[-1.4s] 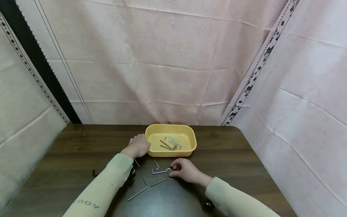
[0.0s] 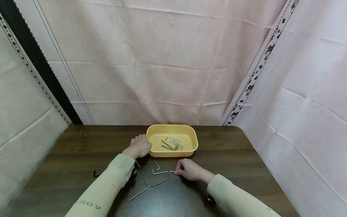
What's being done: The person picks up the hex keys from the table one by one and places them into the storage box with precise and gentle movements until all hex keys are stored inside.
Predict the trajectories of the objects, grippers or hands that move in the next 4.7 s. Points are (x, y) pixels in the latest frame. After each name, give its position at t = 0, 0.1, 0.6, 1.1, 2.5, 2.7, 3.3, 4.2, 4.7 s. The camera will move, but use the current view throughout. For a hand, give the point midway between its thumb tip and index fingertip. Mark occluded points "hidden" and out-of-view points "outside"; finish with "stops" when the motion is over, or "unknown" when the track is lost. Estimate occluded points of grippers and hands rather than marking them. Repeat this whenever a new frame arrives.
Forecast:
small silver hex key: (172, 172) (172, 172) (172, 170) (175, 143) (172, 140) (170, 141) (172, 143) hidden hidden
right hand: (175, 173) (175, 173) (175, 171) (178, 145) (173, 142) (172, 142) (172, 140) (168, 146) (165, 157)

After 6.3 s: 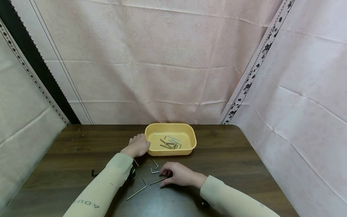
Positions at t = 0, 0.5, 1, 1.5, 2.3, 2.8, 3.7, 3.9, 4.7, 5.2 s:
medium brassy hex key: (159, 181) (164, 177) (164, 177) (166, 175) (175, 142) (175, 137) (174, 137) (174, 138) (175, 140) hidden
right hand: (160, 180) (167, 181) (169, 181) (172, 179) (179, 148) (178, 140) (177, 140) (177, 140) (175, 136) (169, 142)

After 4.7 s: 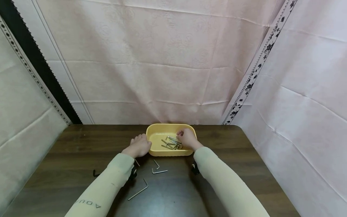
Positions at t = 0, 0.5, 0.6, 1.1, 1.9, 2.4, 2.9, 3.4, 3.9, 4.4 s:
medium silver hex key: (159, 172) (159, 172) (159, 172) (159, 172) (158, 173) (157, 176) (167, 163) (172, 144) (169, 142) (164, 142)
right hand: (176, 136) (170, 143) (168, 148) (161, 166) (160, 173) (162, 175) (172, 163) (176, 145) (172, 142) (168, 144)

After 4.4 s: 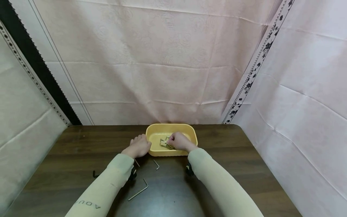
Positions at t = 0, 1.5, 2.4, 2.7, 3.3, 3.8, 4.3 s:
short silver hex key: (157, 165) (157, 165) (157, 165) (157, 165) (156, 163) (154, 167) (153, 171)
right hand: (168, 144) (165, 138) (163, 157) (160, 163) (155, 166) (156, 169) (153, 172)

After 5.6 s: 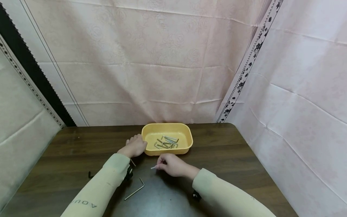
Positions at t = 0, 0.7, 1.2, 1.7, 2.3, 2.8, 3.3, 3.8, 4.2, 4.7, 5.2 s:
short silver hex key: (155, 167) (167, 141) (173, 138) (172, 139) hidden hidden hidden hidden hidden hidden hidden
left hand: (142, 141) (142, 141) (142, 141) (142, 142) (143, 142) (138, 145) (136, 179) (135, 193) (134, 192) (133, 189) (132, 189)
right hand: (156, 167) (170, 141) (174, 137) (172, 136) (180, 130) (188, 137) stops

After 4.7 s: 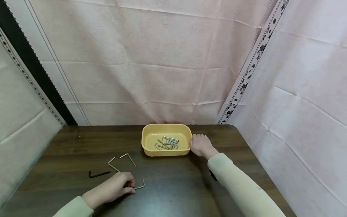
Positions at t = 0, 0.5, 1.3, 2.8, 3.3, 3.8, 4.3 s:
long silver hex key: (138, 188) (139, 189) (138, 185) (141, 159) (148, 147) (153, 140) (159, 139)
left hand: (132, 190) (132, 190) (132, 186) (136, 161) (143, 151) (149, 143) (155, 140)

